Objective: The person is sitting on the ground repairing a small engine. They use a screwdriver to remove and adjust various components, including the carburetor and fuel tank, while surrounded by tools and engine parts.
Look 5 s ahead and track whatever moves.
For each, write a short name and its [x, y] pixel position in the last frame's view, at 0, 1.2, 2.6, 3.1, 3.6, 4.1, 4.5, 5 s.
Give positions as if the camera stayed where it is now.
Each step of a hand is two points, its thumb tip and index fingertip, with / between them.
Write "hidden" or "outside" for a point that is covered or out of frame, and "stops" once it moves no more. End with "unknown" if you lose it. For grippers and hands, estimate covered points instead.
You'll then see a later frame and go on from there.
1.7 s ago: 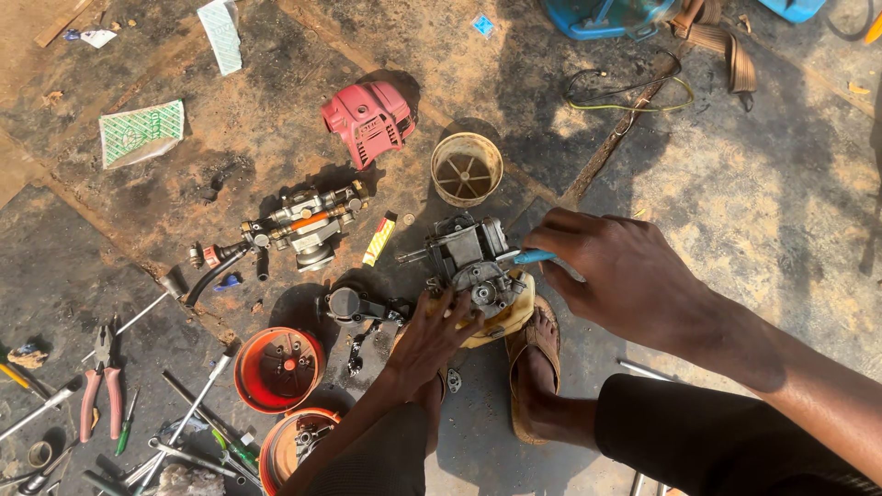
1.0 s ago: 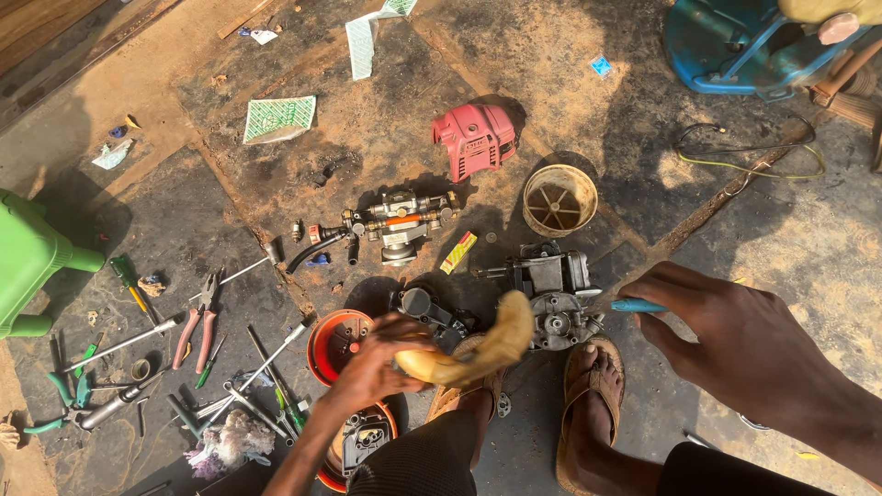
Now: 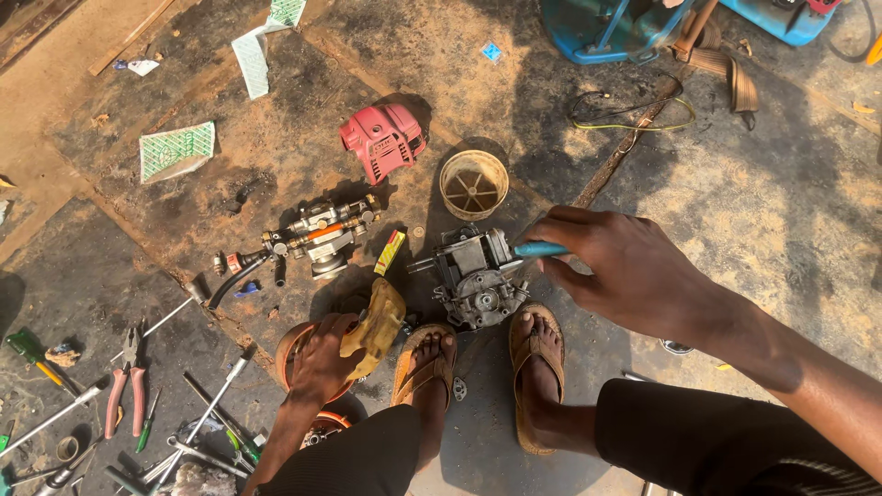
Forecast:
yellow plastic fuel tank: [376, 327] [382, 340] [382, 340] [382, 340] [381, 303] [364, 282] stops
blue T-handle screwdriver: [537, 249] [578, 289] [533, 289] [540, 290] [538, 297] [545, 297] [602, 283] [603, 293]
small metal engine block: [477, 278] [496, 289] [464, 273] [464, 273] [464, 273] [464, 273] [464, 273] [487, 296]
round red starter housing: [295, 357] [295, 357] [287, 390] [259, 371] stops
left hand: [366, 354]/[353, 313] [514, 255]/[480, 241] [249, 398]/[248, 361] [258, 379]/[232, 348] [313, 358]/[315, 322] [306, 313]/[312, 283] [443, 305]/[437, 261] [509, 272]/[492, 243]
right hand: [541, 267]/[523, 246] [581, 276]/[572, 275] [512, 287]/[513, 277] [523, 293]/[520, 282] [520, 297]/[518, 289] [531, 288]/[530, 279] [598, 269]/[592, 268] [609, 279]/[596, 283]

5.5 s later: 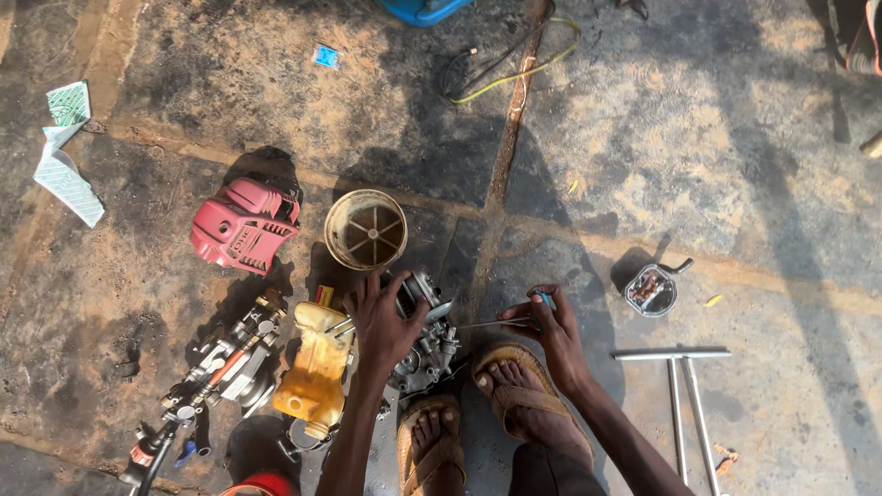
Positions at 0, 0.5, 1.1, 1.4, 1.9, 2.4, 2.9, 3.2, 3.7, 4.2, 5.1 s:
blue T-handle screwdriver: [535, 309] [529, 301] [514, 290] [491, 295] [493, 283] [495, 289] [486, 307] [492, 296] [496, 302] [498, 301] [489, 294]
left hand: [424, 303]/[407, 276] [425, 310]/[414, 278] [424, 317]/[412, 283] [422, 316]/[410, 284] [426, 321]/[407, 287] stops
right hand: [538, 298]/[527, 297] [529, 285]/[522, 288] [510, 277]/[503, 280] [497, 277]/[499, 282] [490, 274]/[490, 287] [486, 281]/[496, 294] [502, 278]/[496, 287] [503, 299]/[495, 269] [492, 311]/[493, 294] [500, 306]/[495, 291] [510, 300]/[496, 288]

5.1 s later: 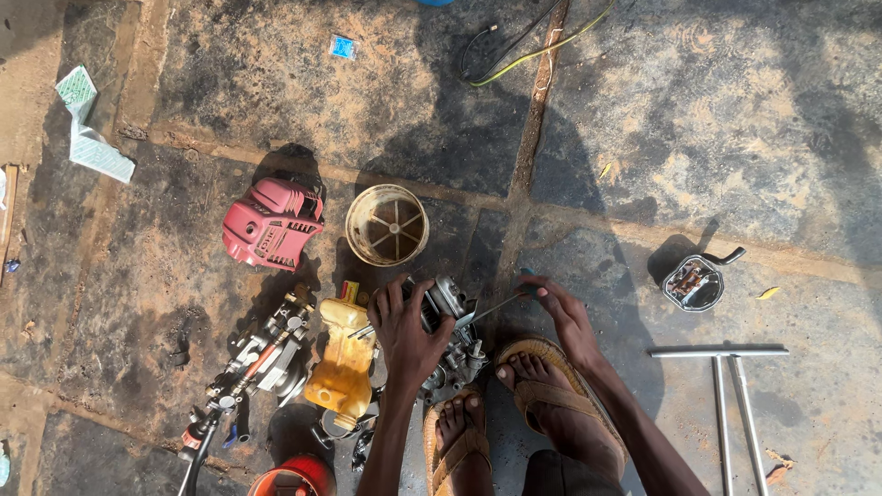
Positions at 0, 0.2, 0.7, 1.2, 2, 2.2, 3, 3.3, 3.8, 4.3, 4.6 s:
right hand: [541, 296]/[527, 282] [539, 298]/[530, 282] [538, 303]/[532, 283] [537, 306]/[538, 284] [515, 302]/[518, 301] [514, 296]/[510, 294] [513, 300]/[509, 298] [508, 300]/[505, 297] [509, 304]/[503, 295] [510, 304]/[512, 306] [511, 304]/[510, 294]

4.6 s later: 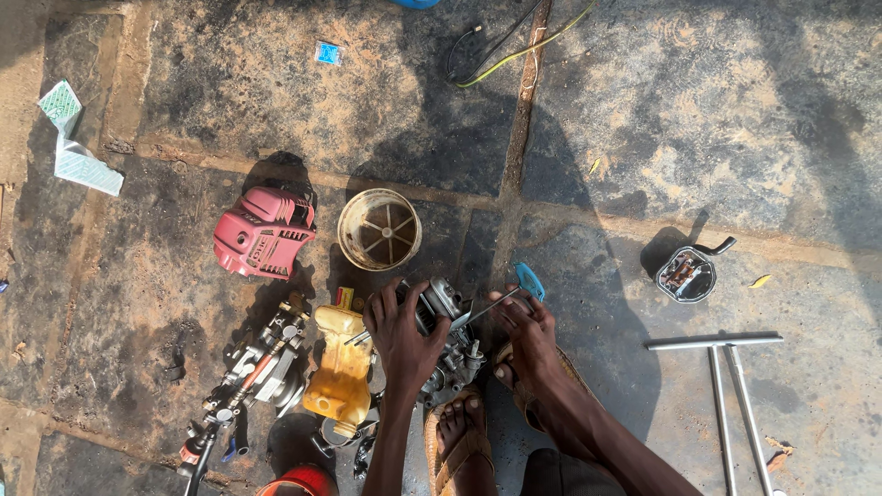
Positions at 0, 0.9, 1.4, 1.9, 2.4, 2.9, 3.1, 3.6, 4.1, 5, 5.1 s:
blue T-handle screwdriver: [522, 287] [523, 286] [521, 285] [522, 285] [522, 284] [526, 285] [547, 283] [530, 269] [529, 292] [532, 251] [531, 251]
left hand: [447, 321]/[424, 287] [446, 320]/[426, 287] [445, 320]/[425, 287] [446, 319]/[425, 286] [447, 319]/[425, 287] [446, 319]/[426, 286] [447, 320]/[426, 286] [465, 332]/[456, 309] [442, 329]/[451, 312] [403, 314]/[397, 298] [409, 310]/[392, 295]
right hand: [508, 304]/[506, 294] [500, 301]/[493, 290] [504, 305]/[505, 293] [499, 305]/[502, 292] [472, 325]/[476, 312] [470, 326]/[475, 315] [484, 316]/[493, 306] [464, 320]/[465, 314] [546, 271]/[505, 282] [541, 236]/[524, 237] [538, 236]/[519, 238]

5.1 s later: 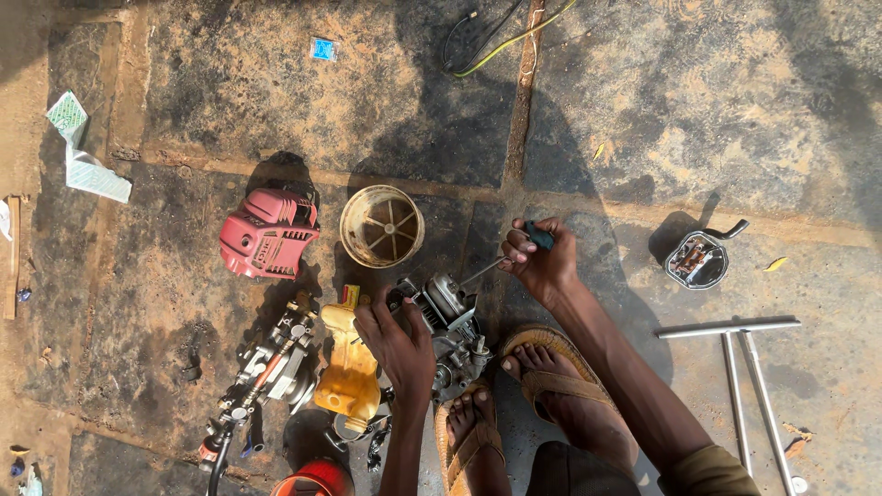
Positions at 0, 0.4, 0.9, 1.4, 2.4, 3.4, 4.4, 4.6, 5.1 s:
blue T-handle screwdriver: [532, 240] [525, 240] [517, 234] [470, 257] [509, 233] [509, 243] [518, 236] [519, 222] [527, 232]
left hand: [408, 303]/[390, 288] [413, 300]/[392, 285] [423, 299]/[395, 281] [422, 302]/[399, 279] [425, 309]/[403, 283] [422, 305]/[401, 280] [427, 297]/[406, 273] stops
right hand: [538, 224]/[519, 226] [532, 225]/[513, 226] [518, 223]/[508, 228] [490, 222]/[497, 209] [505, 219]/[510, 228] [534, 197]/[542, 234] [520, 241]/[526, 236] [530, 233]/[524, 215] [520, 234]/[522, 211]

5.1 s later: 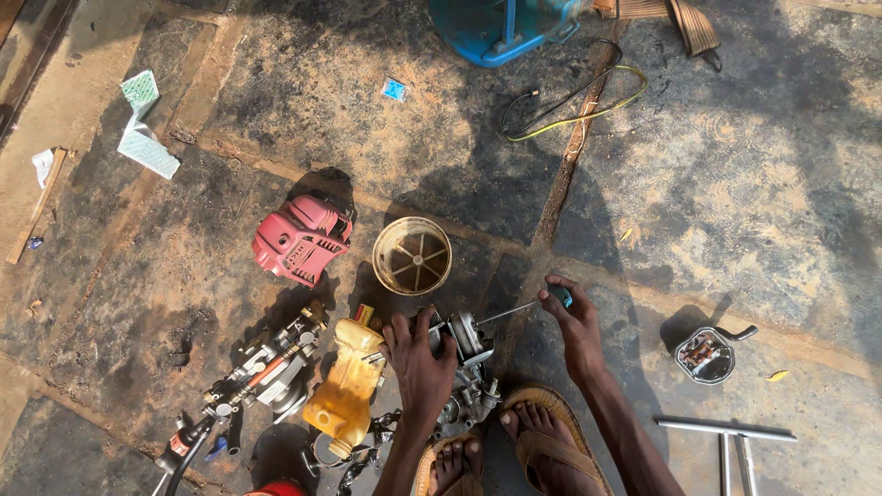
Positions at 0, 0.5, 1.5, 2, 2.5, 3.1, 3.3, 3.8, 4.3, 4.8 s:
left hand: [448, 337]/[429, 309] [449, 338]/[430, 310] [449, 339]/[428, 311] [448, 341]/[429, 313] [449, 338]/[430, 310] [451, 338]/[431, 312] [451, 338]/[431, 312] [453, 337]/[431, 310] [452, 338]/[431, 311] [435, 325]/[431, 310]
right hand: [545, 298]/[549, 277] [534, 294]/[538, 300] [547, 289]/[557, 275] [557, 305]/[552, 294] [555, 302]/[548, 288] [576, 287]/[564, 280] [571, 298]/[559, 292] [569, 298]/[553, 289] [573, 292]/[566, 280] [578, 294]/[574, 276]

